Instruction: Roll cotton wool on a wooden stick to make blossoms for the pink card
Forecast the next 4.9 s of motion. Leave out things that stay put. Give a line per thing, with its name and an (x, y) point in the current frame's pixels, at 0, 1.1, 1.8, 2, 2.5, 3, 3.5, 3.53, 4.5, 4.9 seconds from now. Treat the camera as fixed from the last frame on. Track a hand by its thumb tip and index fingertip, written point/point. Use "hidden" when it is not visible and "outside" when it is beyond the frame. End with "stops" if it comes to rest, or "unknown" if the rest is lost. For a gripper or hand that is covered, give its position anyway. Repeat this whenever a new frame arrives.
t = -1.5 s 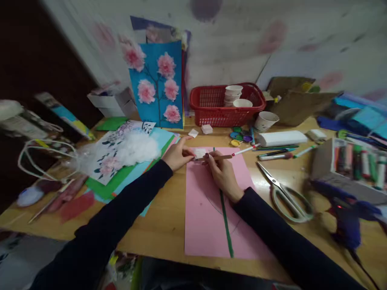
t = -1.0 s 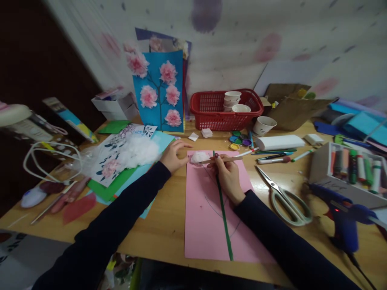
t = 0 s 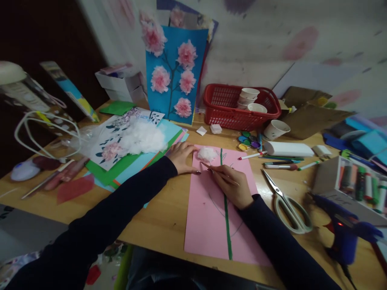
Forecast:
flat wooden craft stick: (219, 172) (234, 174) (239, 183) (238, 185) (236, 186) (236, 183) (239, 193) (239, 195) (242, 200) (240, 206)
left hand: (199, 173)/(198, 150) (212, 171)/(212, 163) (205, 165)/(213, 170) (207, 164)/(213, 170) (208, 167)/(213, 174) (208, 167)/(213, 172) (206, 169)/(210, 179) (207, 170)/(210, 180) (209, 175)/(214, 182) (203, 183)/(210, 187)
right hand: (213, 173)/(211, 171) (229, 170)/(231, 172) (233, 180)/(232, 178) (233, 183)/(232, 180) (231, 180)/(232, 178) (233, 178)/(233, 177) (227, 191)/(231, 182) (227, 192)/(229, 182) (232, 194)/(229, 186) (228, 199)/(223, 190)

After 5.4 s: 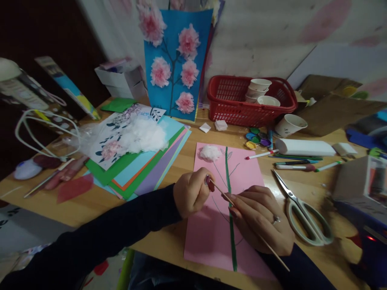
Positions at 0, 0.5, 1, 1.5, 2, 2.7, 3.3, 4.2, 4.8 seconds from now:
flat wooden craft stick: (247, 221) (248, 222) (250, 225) (239, 222) (242, 221) (240, 220) (247, 221) (210, 188) (224, 196)
left hand: (209, 182)/(212, 188) (197, 160)/(200, 170) (214, 179)/(221, 180) (209, 172)/(217, 180) (214, 174)/(223, 177) (212, 171)/(221, 177) (217, 173)/(226, 175) (220, 164)/(224, 176) (230, 192)/(230, 196)
right hand: (233, 205)/(229, 194) (235, 206)/(231, 197) (233, 205)/(229, 203) (239, 213)/(218, 204) (237, 208)/(223, 203) (226, 206)/(221, 204) (236, 202)/(229, 198) (242, 195)/(239, 186) (245, 189)/(238, 189)

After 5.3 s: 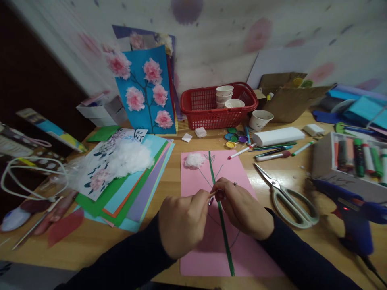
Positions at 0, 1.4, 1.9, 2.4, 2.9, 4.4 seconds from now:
flat wooden craft stick: (206, 201) (204, 211) (201, 197) (202, 203) (205, 213) (203, 220)
left hand: (205, 201)/(210, 202) (217, 201)/(212, 214) (207, 196)/(208, 202) (210, 200)/(208, 211) (213, 203)/(209, 216) (216, 199)/(220, 210)
right hand: (222, 193)/(213, 195) (220, 198)/(218, 205) (214, 189)/(213, 200) (217, 195)/(226, 206) (238, 181)/(232, 185) (253, 165)/(255, 177)

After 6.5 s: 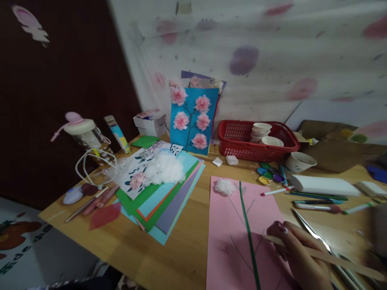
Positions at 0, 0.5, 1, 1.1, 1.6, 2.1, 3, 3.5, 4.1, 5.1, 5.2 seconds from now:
flat wooden craft stick: (320, 256) (313, 251) (314, 250) (319, 251) (300, 239) (291, 237) (281, 239) (280, 238) (279, 239) (281, 247) (281, 246)
small white wisp of cotton wool: hidden hidden (159, 144) (161, 144) (240, 217) (244, 226) (241, 226) (240, 227) (240, 229) stops
right hand: (275, 224)/(278, 247) (276, 225)/(276, 240) (275, 222)/(278, 242) (279, 218)/(277, 239) (271, 216)/(260, 225) (260, 218)/(264, 230) (262, 217)/(254, 232) (263, 217)/(254, 234) (266, 218)/(258, 235) (254, 230)/(267, 239) (253, 231)/(268, 240)

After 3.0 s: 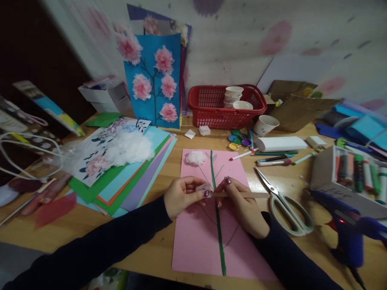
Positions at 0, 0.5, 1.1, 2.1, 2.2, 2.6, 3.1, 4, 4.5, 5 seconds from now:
flat wooden craft stick: (239, 195) (239, 194) (238, 195) (239, 201) (238, 201) (236, 204) (238, 204) (241, 210) (242, 208) (258, 198)
small white wisp of cotton wool: (206, 191) (204, 192) (205, 193) (208, 192) (207, 192) (204, 190) (203, 191) (205, 191) (204, 192) (193, 171)
left hand: (213, 194)/(208, 187) (210, 189)/(208, 189) (212, 193)/(207, 192) (208, 192)/(215, 184) (207, 190)/(215, 183) (199, 190)/(209, 183) (203, 198)/(211, 186) (212, 195)/(208, 195) (211, 193)/(210, 195) (198, 173)/(194, 174)
right hand: (224, 179)/(217, 194) (225, 179)/(218, 195) (228, 179)/(221, 196) (216, 192)/(228, 197) (215, 193)/(229, 198) (214, 197)/(227, 202) (216, 201)/(228, 203) (217, 195)/(232, 202) (219, 199)/(229, 204) (256, 182)/(226, 186)

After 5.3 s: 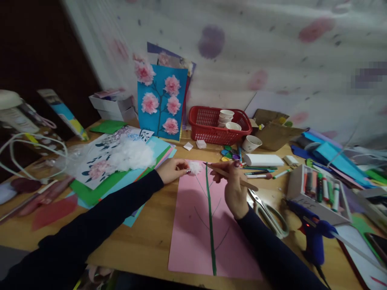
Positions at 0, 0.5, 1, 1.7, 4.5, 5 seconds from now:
flat wooden craft stick: (230, 176) (217, 181) (208, 179) (205, 177) (213, 190) (209, 180)
left hand: (189, 172)/(189, 172) (186, 171)/(190, 171) (187, 171)/(189, 172) (185, 169)/(190, 170) (202, 197)/(201, 202) (198, 191)/(203, 191)
right hand: (236, 162)/(213, 168) (219, 169)/(206, 178) (205, 168)/(196, 176) (202, 167)/(196, 176) (359, 237)/(377, 254) unknown

